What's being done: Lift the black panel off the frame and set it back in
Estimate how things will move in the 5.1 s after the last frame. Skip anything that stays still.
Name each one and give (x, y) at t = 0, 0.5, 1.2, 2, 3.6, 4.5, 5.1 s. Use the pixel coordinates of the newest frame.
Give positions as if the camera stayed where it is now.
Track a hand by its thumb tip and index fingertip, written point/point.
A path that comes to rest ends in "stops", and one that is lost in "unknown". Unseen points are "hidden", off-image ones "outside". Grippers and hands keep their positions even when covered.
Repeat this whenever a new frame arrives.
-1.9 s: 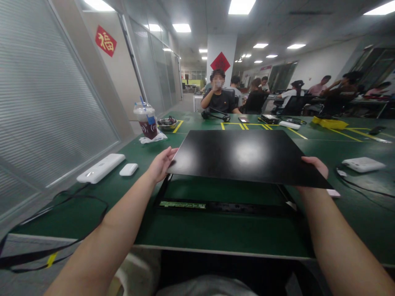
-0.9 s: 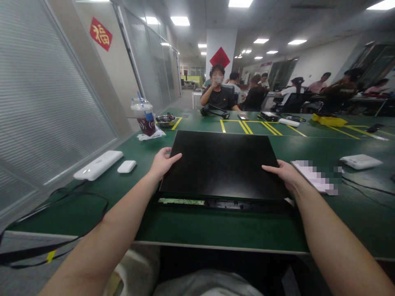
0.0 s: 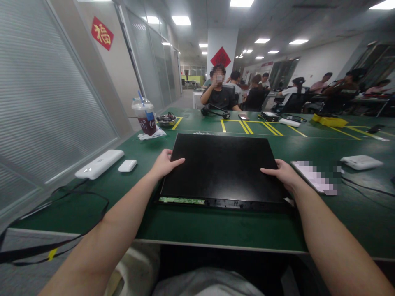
flat black panel: (223, 166) (222, 168) (223, 172) (223, 172) (218, 173) (216, 167) (215, 167)
left hand: (185, 161)/(175, 155) (184, 162)/(174, 158) (185, 165)/(178, 159) (182, 164)/(179, 161) (174, 162)/(175, 160) (176, 153)/(177, 149) (181, 151)/(177, 149)

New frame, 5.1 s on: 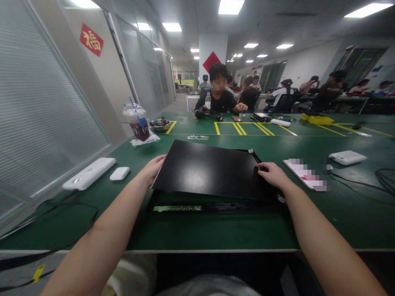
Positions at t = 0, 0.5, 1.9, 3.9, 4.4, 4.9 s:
flat black panel: (210, 170) (209, 168) (215, 167) hidden (282, 152) (285, 154)
left hand: (174, 156)/(171, 154) (168, 154)/(172, 148) (166, 159)/(173, 147) (169, 154)/(177, 157) (170, 155)/(178, 158) (172, 155)/(178, 158)
right hand: (259, 172)/(255, 167) (260, 171)/(255, 167) (260, 162)/(259, 164) unknown

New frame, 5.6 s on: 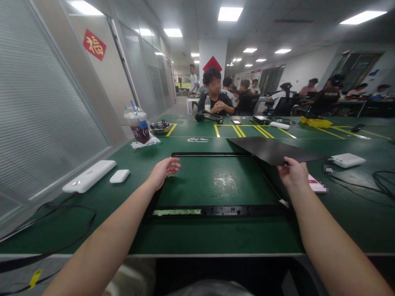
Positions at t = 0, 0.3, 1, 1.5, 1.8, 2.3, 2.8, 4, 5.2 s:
flat black panel: (275, 150) (247, 153) (217, 155) (217, 164) (217, 167) (218, 171) stops
left hand: (173, 158)/(179, 161) (166, 156)/(173, 157) (165, 157)/(165, 148) (173, 160)/(170, 155) (175, 162)/(172, 155) (179, 165)/(174, 159) (179, 167)/(172, 158) (180, 168)/(173, 159) (181, 168)/(176, 160)
right hand: (281, 158)/(295, 154) (283, 159)/(285, 152) (265, 165)/(266, 148) (260, 169)/(260, 154) (258, 169)/(259, 155) (254, 170)/(259, 163) stops

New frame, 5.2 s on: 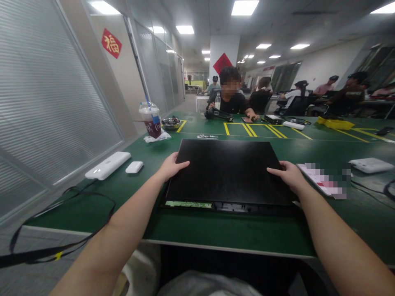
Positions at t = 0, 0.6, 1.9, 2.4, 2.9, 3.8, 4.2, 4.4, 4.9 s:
left hand: (191, 163)/(186, 155) (191, 164)/(187, 155) (192, 164)/(186, 155) (189, 167)/(182, 164) (190, 169)/(181, 154) (189, 169)/(185, 161) stops

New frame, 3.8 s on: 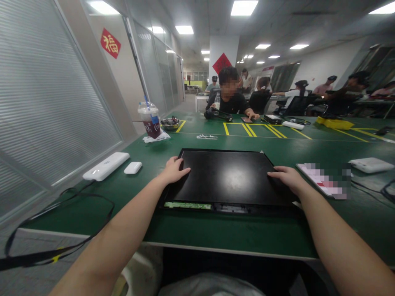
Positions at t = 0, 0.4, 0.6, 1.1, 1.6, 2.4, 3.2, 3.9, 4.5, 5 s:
flat black panel: (228, 176) (228, 175) (228, 175) (228, 176) (226, 176) (223, 177) (221, 172) (221, 169) stops
left hand: (189, 169)/(184, 161) (189, 169)/(185, 162) (189, 170)/(184, 162) (189, 169)/(184, 161) (184, 165)/(178, 159) (177, 164)/(178, 162) unknown

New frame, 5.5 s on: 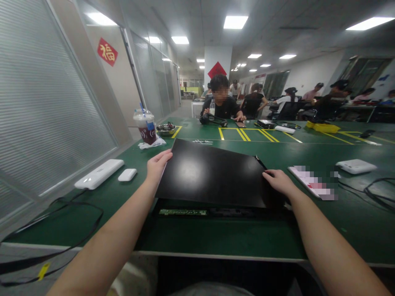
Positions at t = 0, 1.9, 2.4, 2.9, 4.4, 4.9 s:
flat black panel: (214, 174) hidden (291, 160) (289, 161) (244, 159) (226, 155)
left hand: (175, 153)/(172, 151) (183, 165)/(182, 163) (185, 167)/(184, 165) (186, 168)/(185, 166) (177, 157)/(179, 159) (173, 158)/(170, 147)

